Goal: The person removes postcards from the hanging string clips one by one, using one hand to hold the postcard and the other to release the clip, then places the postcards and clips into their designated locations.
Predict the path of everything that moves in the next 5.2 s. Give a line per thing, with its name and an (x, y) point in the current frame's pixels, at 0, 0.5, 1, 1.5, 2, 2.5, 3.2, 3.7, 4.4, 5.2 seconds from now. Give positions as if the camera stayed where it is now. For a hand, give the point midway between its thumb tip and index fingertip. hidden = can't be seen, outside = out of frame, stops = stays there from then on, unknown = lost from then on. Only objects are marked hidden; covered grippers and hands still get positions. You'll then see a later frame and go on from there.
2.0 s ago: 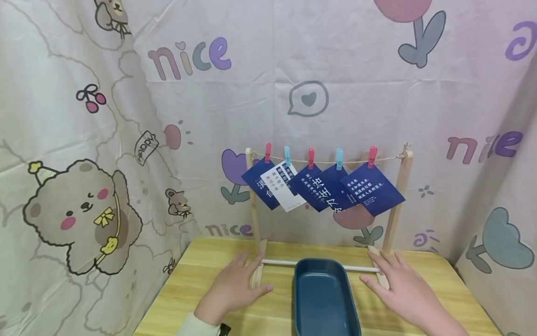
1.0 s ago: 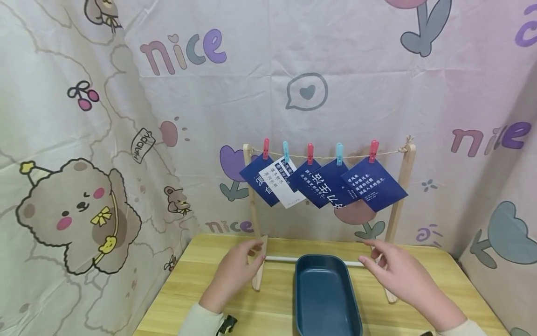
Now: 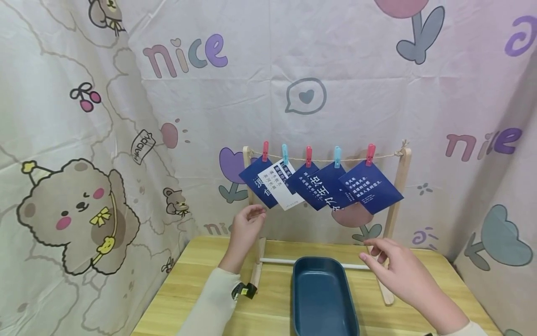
right hand: (357, 252) (356, 252) (344, 232) (323, 211) (298, 185) (276, 162) (262, 141) stops

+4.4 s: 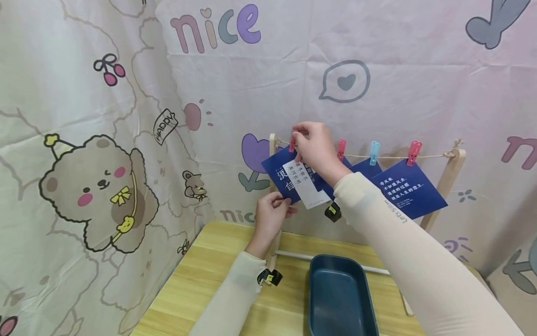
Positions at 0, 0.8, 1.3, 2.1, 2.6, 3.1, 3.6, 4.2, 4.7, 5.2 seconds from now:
navy postcard with four large characters: (284, 174) (285, 173) (284, 175) (280, 179) (280, 187) (280, 197) (281, 207) (280, 221) (283, 229) (282, 235)
red clothespin: (293, 142) (293, 141) (295, 138) (296, 138) (299, 147) (303, 162) (308, 176) (315, 194) (316, 210) (319, 220)
left hand: (285, 199) (285, 199) (283, 200) (277, 206) (273, 214) (271, 222) (270, 233) (269, 246) (269, 252) (267, 256)
right hand: (287, 128) (290, 126) (291, 123) (293, 124) (296, 134) (300, 149) (305, 165) (314, 186) (316, 201) (318, 212)

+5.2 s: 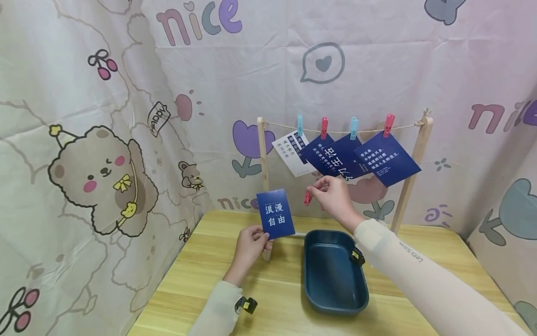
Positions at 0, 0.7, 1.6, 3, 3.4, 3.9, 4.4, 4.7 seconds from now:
navy postcard with four large characters: (275, 214) (275, 223) (278, 231) (282, 243) (284, 247) (284, 251) stops
red clothespin: (308, 197) (312, 208) (314, 220) (311, 245) (311, 249) (312, 255) stops
left hand: (262, 234) (261, 243) (263, 250) (267, 261) (268, 263) (269, 266) stops
right hand: (306, 189) (311, 201) (312, 214) (308, 239) (309, 243) (309, 249) stops

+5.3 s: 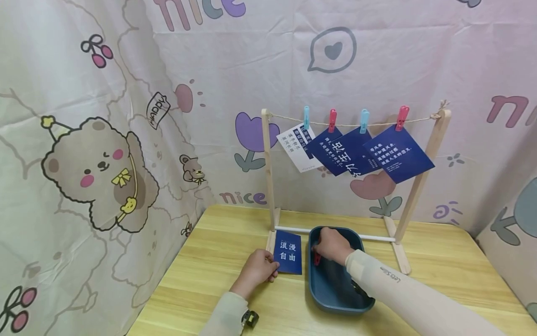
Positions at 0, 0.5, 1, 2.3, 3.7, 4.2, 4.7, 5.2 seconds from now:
left hand: (272, 267) (272, 270) (272, 270) (272, 272) (281, 256) (287, 230) (292, 199) (290, 181)
right hand: (313, 253) (312, 254) (312, 256) (312, 255) (319, 230) (320, 214) (321, 205) (322, 206)

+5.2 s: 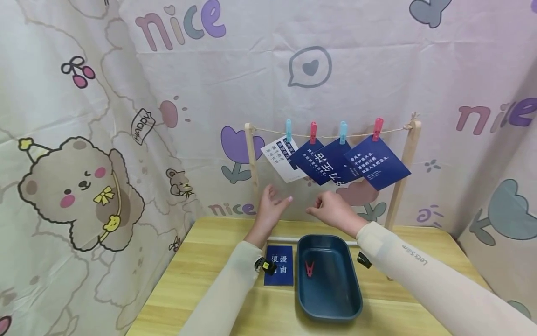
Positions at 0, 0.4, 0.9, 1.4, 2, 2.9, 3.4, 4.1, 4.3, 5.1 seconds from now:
white postcard with blue text: (284, 159) (284, 159) (285, 162) (284, 163) (284, 164) (283, 165) (283, 165) (284, 167) stops
left hand: (276, 191) (279, 181) (289, 184) (290, 188) (289, 190) (288, 191) (289, 191) (289, 194) (288, 194) (285, 197)
right hand: (307, 215) (310, 216) (312, 203) (303, 185) (289, 146) (279, 117) (279, 118) (282, 121) (282, 121) (284, 116)

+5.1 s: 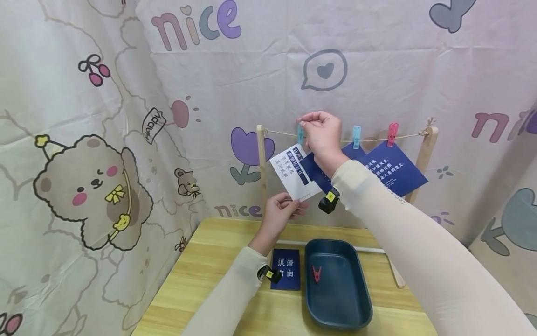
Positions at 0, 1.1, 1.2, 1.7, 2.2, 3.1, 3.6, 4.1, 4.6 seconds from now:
white postcard with blue text: (295, 173) (293, 178) (293, 178) (292, 179) (293, 183) (293, 186) (292, 190) (291, 195) (290, 198)
light blue clothespin: (301, 133) (300, 130) (299, 130) (301, 140) (304, 155) (313, 171) (315, 179) (318, 185) (320, 193)
left hand: (296, 200) (291, 205) (291, 205) (290, 207) (290, 210) (289, 213) (288, 217) (286, 220) (284, 224)
right hand: (298, 118) (299, 114) (298, 115) (299, 125) (302, 140) (310, 157) (313, 168) (316, 174) (318, 182)

